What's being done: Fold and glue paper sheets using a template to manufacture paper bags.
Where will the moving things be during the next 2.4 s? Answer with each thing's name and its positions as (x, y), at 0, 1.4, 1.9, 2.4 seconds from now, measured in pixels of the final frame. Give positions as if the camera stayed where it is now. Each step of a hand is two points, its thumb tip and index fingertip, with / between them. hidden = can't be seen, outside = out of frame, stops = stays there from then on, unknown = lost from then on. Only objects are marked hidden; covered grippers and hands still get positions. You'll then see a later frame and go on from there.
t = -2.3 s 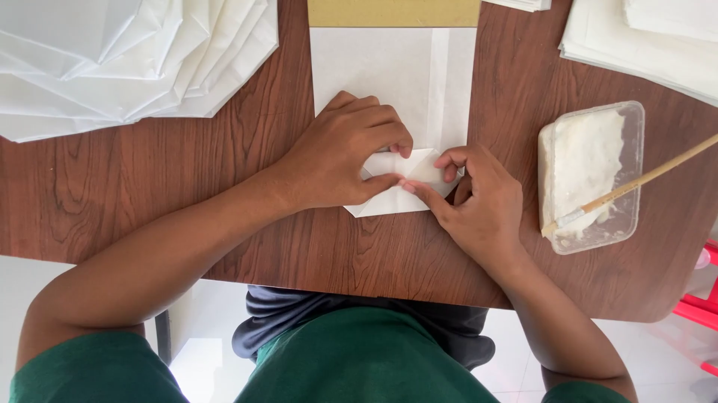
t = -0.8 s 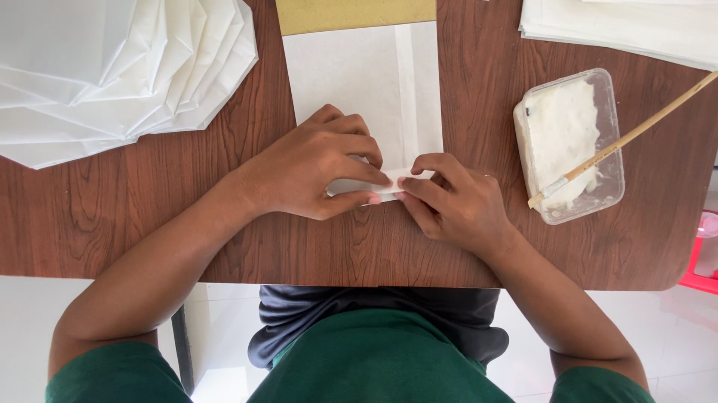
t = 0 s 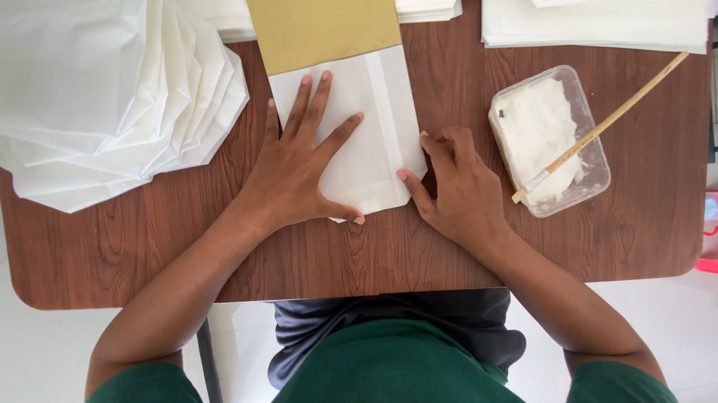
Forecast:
white folded paper bag: (348, 137) outside (366, 334) (116, 92)
yellow cardboard template: (328, 39) outside outside outside
left hand: (366, 230)/(361, 113) outside outside outside
right hand: (404, 170)/(427, 141) outside (453, 350)/(450, 345) (216, 156)/(243, 187)

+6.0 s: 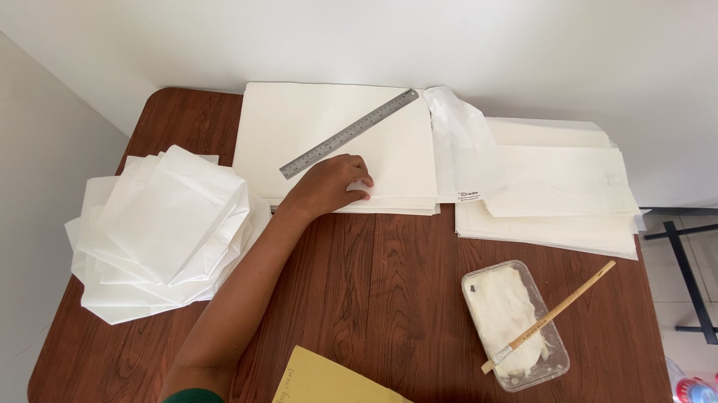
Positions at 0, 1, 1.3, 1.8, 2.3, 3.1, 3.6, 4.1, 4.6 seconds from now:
white paper sheet: (337, 140) (350, 137) (334, 86) (264, 192) (283, 349) (336, 340) (329, 342) (329, 342) (345, 363)
plastic glue tub with brush: (514, 325) (514, 325) (514, 325) (514, 325) (514, 325) (514, 325) (515, 320) (550, 322) (550, 322)
left hand: (361, 196)/(367, 189) (336, 114)/(344, 104) (327, 15)/(330, 17) (315, 312)/(244, 318) outside outside/(407, 383) (473, 330)/(498, 279) (454, 328)/(481, 292) outside/(320, 349)

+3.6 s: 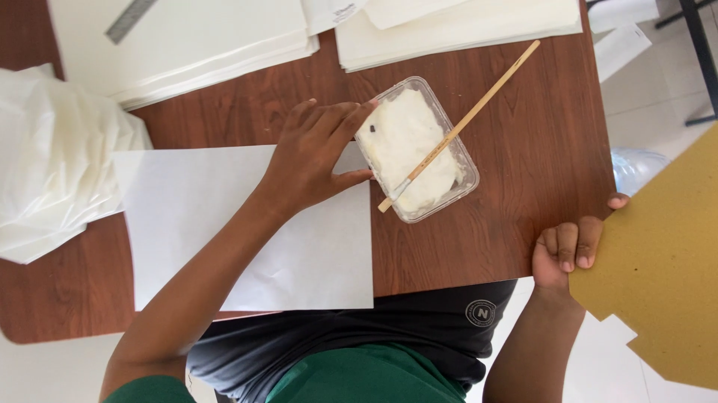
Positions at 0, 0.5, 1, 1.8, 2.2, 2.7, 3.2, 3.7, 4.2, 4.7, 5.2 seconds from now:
yellow cardboard template: (662, 280) (652, 276) (517, 268) (330, 203) (319, 147) (291, 140) (289, 147) stops
white paper sheet: (247, 229) (247, 229) (264, 242) (228, 255) (241, 241) (246, 243) stops
plastic glue tub with brush: (415, 149) (467, 139) stops
left hand: (375, 173)/(372, 104) (351, 177)/(357, 127) (266, 281)/(215, 236) (197, 286)/(182, 266) (205, 270)/(184, 246) (218, 264)/(183, 223) (218, 261)/(180, 221) stops
right hand: (620, 234)/(613, 208) (626, 234)/(609, 205) (500, 221)/(459, 226) (353, 247)/(354, 253) (330, 221)/(348, 198) (304, 272)/(291, 240) (303, 272)/(293, 251) (304, 273)/(295, 254) stops

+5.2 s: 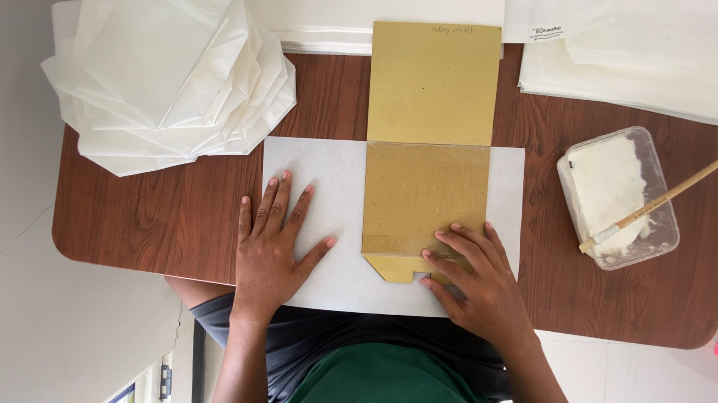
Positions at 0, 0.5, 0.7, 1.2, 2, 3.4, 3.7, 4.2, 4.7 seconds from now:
yellow cardboard template: (429, 149) (430, 149) (431, 151) (432, 148) (438, 110) stops
white paper sheet: (361, 227) (361, 227) (361, 227) (357, 236) (424, 234) (426, 236) (424, 235) (429, 233) (440, 225)
left hand: (333, 238)/(311, 186) (270, 239)/(267, 223) (228, 308)/(238, 305) (336, 342)/(325, 339) (440, 281)/(445, 234) (439, 247)/(472, 190) (441, 246)/(471, 187) (438, 191)/(456, 177) (437, 196)/(459, 177)
right hand: (424, 278)/(427, 257) (430, 284)/(428, 256) (435, 286)/(427, 256) (441, 286)/(428, 257) (460, 296)/(448, 246) (494, 266)/(468, 242) (489, 263)/(465, 239) (454, 256)/(454, 245) (363, 322)/(351, 264)

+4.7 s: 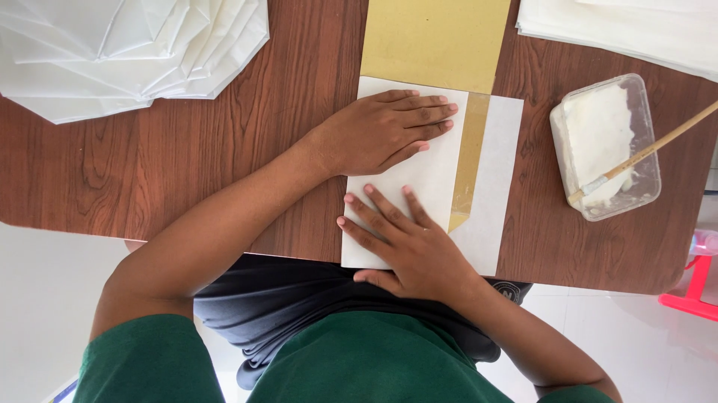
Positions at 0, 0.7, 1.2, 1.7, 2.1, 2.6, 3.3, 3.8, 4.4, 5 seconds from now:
yellow cardboard template: (432, 56) (413, 44) (403, 49) (395, 42) (398, 43) (397, 43) (374, 26) (379, 16) (382, 23) (383, 25)
white paper sheet: (426, 181) (416, 187) (408, 192) (406, 193) (397, 193) (396, 193) (393, 185) (392, 185) (390, 193) (394, 193)
left hand: (427, 146)/(450, 127) (423, 164)/(448, 107) (429, 152)/(442, 105) (422, 150)/(432, 105) (426, 151)/(439, 89) (425, 150)/(436, 103) (412, 133)/(419, 84) (417, 129)/(426, 71) (413, 136)/(421, 76) (415, 134)/(421, 79)
right hand: (350, 279)/(336, 220) (472, 235)/(476, 210) (482, 227)/(501, 207) (501, 191)/(495, 216) (454, 192)/(463, 211) (438, 205)/(449, 219) (485, 189)/(498, 196) (490, 195)/(500, 193) (479, 168)/(479, 177) (485, 168)/(483, 179)

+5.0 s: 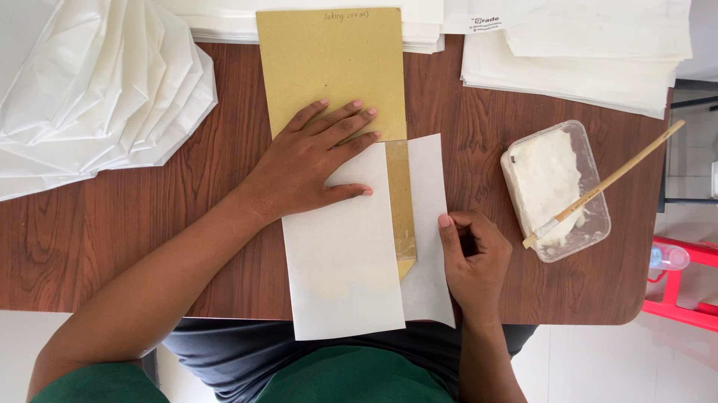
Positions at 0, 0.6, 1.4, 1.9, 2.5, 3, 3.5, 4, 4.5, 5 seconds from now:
yellow cardboard template: (334, 84) (334, 84) (335, 84) (336, 82) (334, 94) (333, 94) (327, 97) (326, 101) (327, 100) (327, 93)
white paper sheet: (361, 237) (349, 238) (351, 239) (349, 240) (347, 237) (347, 241) (342, 241) (342, 240) (343, 247) (342, 247)
left hand: (372, 188)/(375, 135) (367, 166)/(371, 139) (350, 162)/(362, 150) (353, 161)/(380, 150) (366, 175)/(379, 146) (364, 172)/(370, 152) (360, 174)/(387, 141) (357, 170)/(378, 143) (359, 171)/(379, 147) (359, 174)/(382, 133)
right hand: (443, 218)/(443, 228) (406, 233)/(396, 232) (429, 225)/(403, 208) (424, 240)/(376, 224) (390, 367)/(380, 298) (398, 214)/(404, 169) (375, 220)/(373, 158) (368, 368)/(351, 293) (313, 295)/(310, 253) (283, 367)/(274, 303)

